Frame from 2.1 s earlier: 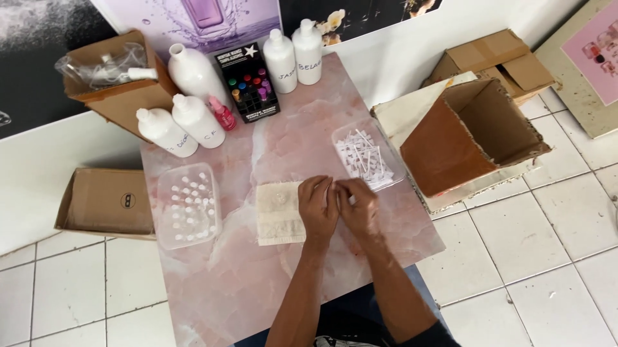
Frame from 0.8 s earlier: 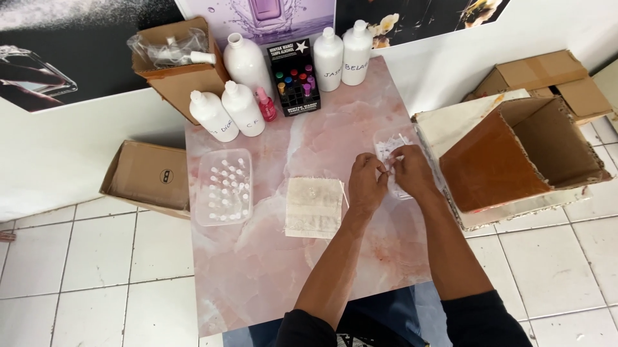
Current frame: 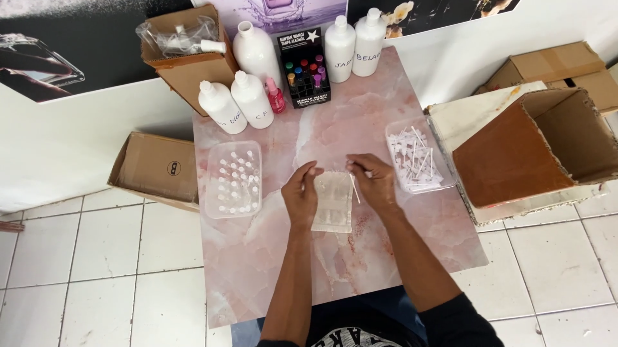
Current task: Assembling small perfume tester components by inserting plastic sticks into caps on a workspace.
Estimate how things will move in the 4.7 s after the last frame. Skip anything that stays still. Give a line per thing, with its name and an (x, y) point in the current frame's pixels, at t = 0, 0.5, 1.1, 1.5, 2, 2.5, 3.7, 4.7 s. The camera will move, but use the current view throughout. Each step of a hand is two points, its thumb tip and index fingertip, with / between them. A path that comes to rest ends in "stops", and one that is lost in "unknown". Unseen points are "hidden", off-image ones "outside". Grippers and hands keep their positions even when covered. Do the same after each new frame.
small clear tester vial: (315, 173) (317, 187) (315, 191) stops
small white vial cap: (350, 164) (325, 177) (323, 180) stops
left hand: (311, 170)/(316, 162) (325, 194)/(314, 178) (325, 188)/(317, 182) stops
right hand: (346, 165)/(346, 157) (324, 178)/(324, 173) (325, 178)/(324, 173) (325, 178)/(323, 175) (322, 184)/(318, 182) stops

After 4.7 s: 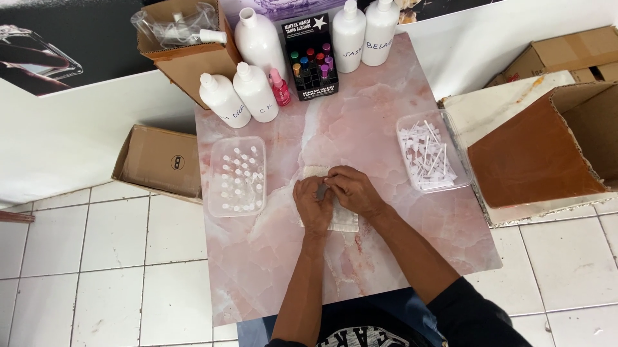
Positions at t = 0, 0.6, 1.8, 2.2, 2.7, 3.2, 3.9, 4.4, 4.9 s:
small clear tester vial: (322, 190) (322, 190) (211, 189) (211, 184) (222, 174) hidden hidden hidden hidden
small white vial cap: (325, 179) (325, 179) (213, 180) (213, 177) (224, 168) hidden hidden hidden hidden
left hand: (331, 186)/(327, 181) (332, 185)/(327, 181) (216, 181)/(216, 174) (215, 181)/(211, 172) (217, 185)/(222, 171) (217, 183)/(218, 172) (313, 183)/(316, 172) (548, 105)/(549, 102) (500, 99)/(500, 110)
right hand: (329, 182)/(325, 184) (326, 182)/(324, 183) (251, 161)/(247, 155) (222, 162)/(219, 155) (226, 168)/(221, 165) (225, 175)/(220, 166) (318, 184)/(315, 179) (522, 127)/(520, 118) (493, 151)/(490, 149)

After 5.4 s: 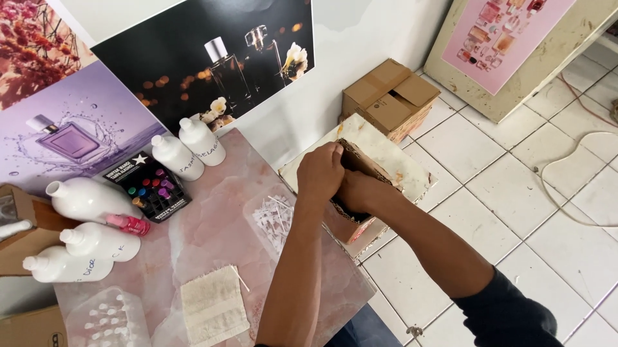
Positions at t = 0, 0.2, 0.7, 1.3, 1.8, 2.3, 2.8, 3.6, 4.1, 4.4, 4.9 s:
cream cloth: (214, 306) (214, 306) (214, 306) (214, 306) (214, 306) (214, 306) (214, 306) (214, 306) (214, 306) (212, 298) (196, 308)
white plastic stick: (241, 280) (241, 280) (241, 280) (241, 280) (241, 280) hidden hidden hidden hidden (248, 266) (219, 274)
small clear tester vial: hidden hidden (368, 165) (329, 186) (223, 242) (202, 281) (204, 289) (202, 297) (200, 297) (202, 295) (204, 292)
left hand: (336, 147)/(339, 156) (338, 144)/(341, 162) (358, 162)/(369, 148) (328, 189)/(326, 170) (231, 241)/(220, 229) (207, 280)/(198, 270) (207, 291)/(200, 282) (207, 290)/(199, 283) (207, 292)/(198, 284) (207, 288)/(200, 278) (208, 290)/(202, 280)
right hand: (345, 194)/(346, 194) (359, 192)/(348, 187) (366, 176)/(359, 155) (330, 193)/(318, 170) (220, 245)/(205, 238) (204, 281)/(191, 275) (211, 286)/(199, 281) (228, 274)/(219, 268) (228, 267)/(226, 256) (229, 272)/(230, 259) (211, 281)/(213, 276)

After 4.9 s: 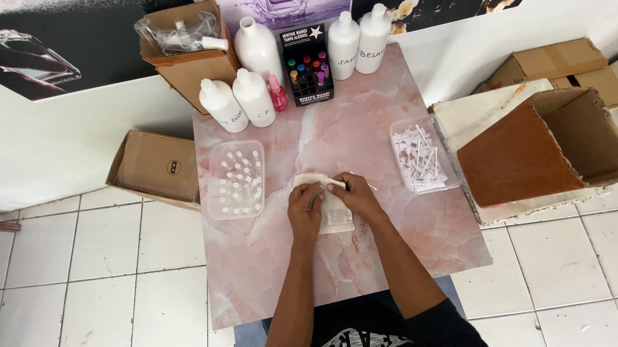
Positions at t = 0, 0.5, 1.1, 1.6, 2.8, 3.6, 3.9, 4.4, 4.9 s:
cream cloth: (330, 203) (328, 200) (324, 202) (321, 196) (328, 202) stops

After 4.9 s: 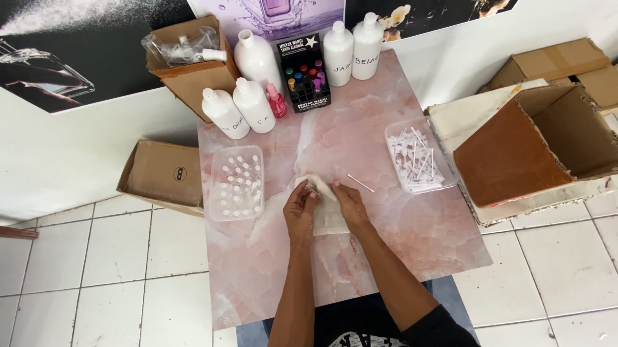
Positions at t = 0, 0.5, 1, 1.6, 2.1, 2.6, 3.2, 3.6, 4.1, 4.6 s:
left hand: (316, 193)/(308, 181) (315, 196)/(311, 185) (307, 190)/(305, 179) (324, 199)/(318, 187) (324, 199)/(318, 184) (309, 193)/(306, 182) (320, 198)/(318, 189) (317, 196)/(310, 188) (319, 200)/(314, 187) (327, 204)/(316, 188)
right hand: (333, 180)/(324, 190) (319, 197)/(319, 184) (318, 198)/(316, 193) (331, 194)/(323, 186) (323, 193)/(322, 186) (333, 194)/(323, 189) (323, 200)/(322, 186) stops

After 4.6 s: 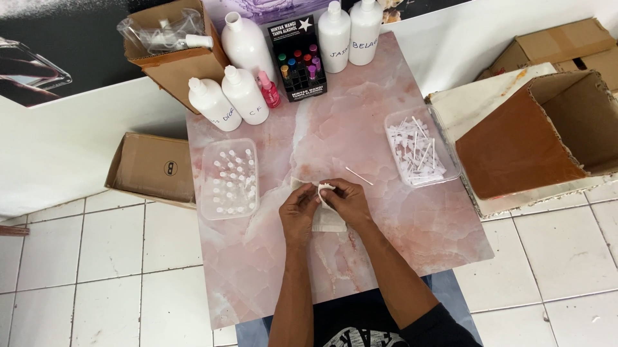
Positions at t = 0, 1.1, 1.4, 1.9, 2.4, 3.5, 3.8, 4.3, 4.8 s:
left hand: (322, 198)/(311, 182) (312, 191)/(311, 186) (311, 186)/(314, 194) (314, 195)/(313, 184) (314, 190)/(305, 187) (310, 191)/(299, 177) (318, 194)/(313, 185) (310, 191)/(304, 183) (312, 193)/(310, 185)

